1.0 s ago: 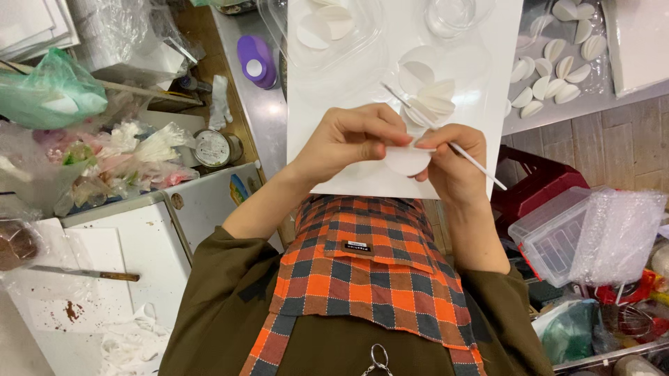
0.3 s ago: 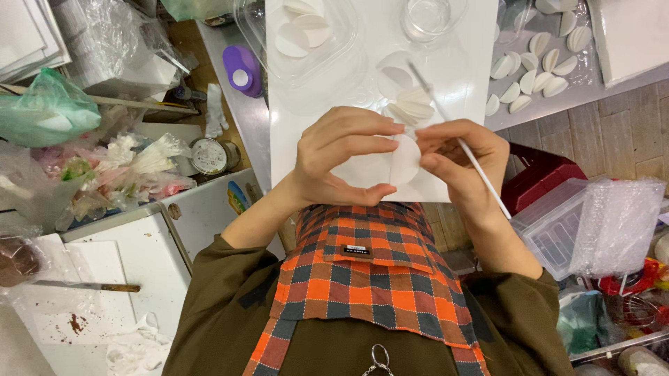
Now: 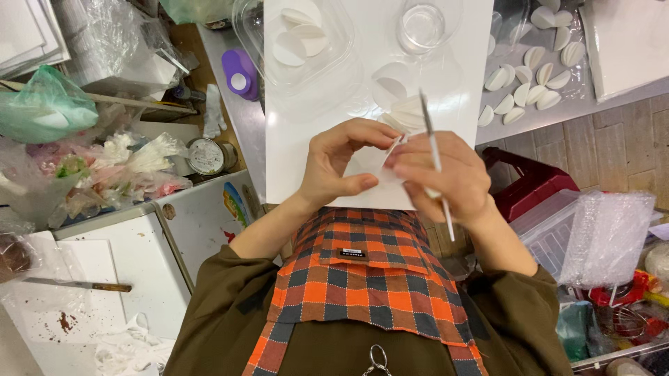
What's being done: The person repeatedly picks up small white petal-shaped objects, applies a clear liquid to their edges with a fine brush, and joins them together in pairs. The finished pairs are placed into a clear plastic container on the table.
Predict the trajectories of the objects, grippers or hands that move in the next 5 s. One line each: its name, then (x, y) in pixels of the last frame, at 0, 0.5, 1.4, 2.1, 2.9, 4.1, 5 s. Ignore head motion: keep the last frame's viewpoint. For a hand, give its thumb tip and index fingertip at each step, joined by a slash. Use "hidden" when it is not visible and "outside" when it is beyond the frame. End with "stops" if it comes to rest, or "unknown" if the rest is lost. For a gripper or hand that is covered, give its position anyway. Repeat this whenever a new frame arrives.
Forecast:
white folded paper petal: (395, 146) (370, 122) (420, 126) (388, 107) (425, 110) (462, 134) (444, 114)
thin white paintbrush: (437, 164) outside (611, 153) (577, 44) (507, 4) (498, 115) (501, 129)
left hand: (375, 179)/(384, 142) (350, 129)/(369, 112) (392, 121)/(424, 110) (365, 111)/(385, 88) (418, 135)/(407, 85) (455, 161)/(463, 107) (433, 116)/(428, 121)
right hand: (410, 175)/(408, 160) outside/(466, 1) (517, 154)/(509, 124) (508, 40)/(499, 41) (489, 3)/(491, 12) (468, 132)/(479, 124) (452, 118)/(478, 119)

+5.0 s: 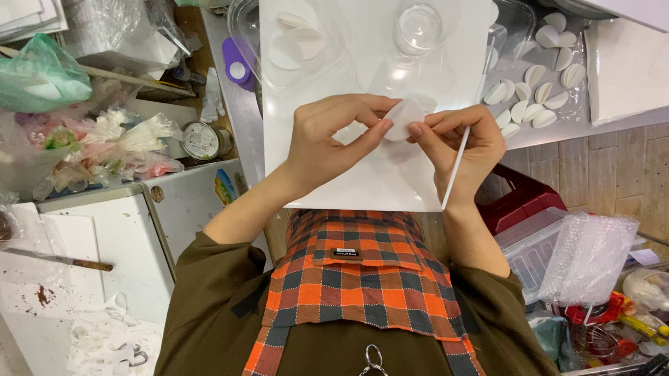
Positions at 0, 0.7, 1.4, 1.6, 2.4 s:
white folded paper petal: (403, 119) (410, 136) (452, 176) (532, 199) outside
thin white paintbrush: (463, 141) (462, 164) (507, 192) (584, 218) outside
left hand: (387, 121)/(382, 126) (394, 144)/(388, 146) (439, 187)/(435, 186) (528, 223)/(526, 216) outside
right hand: (415, 124)/(441, 128) (419, 137)/(444, 147) (453, 178)/(479, 188) (523, 202)/(552, 214) outside

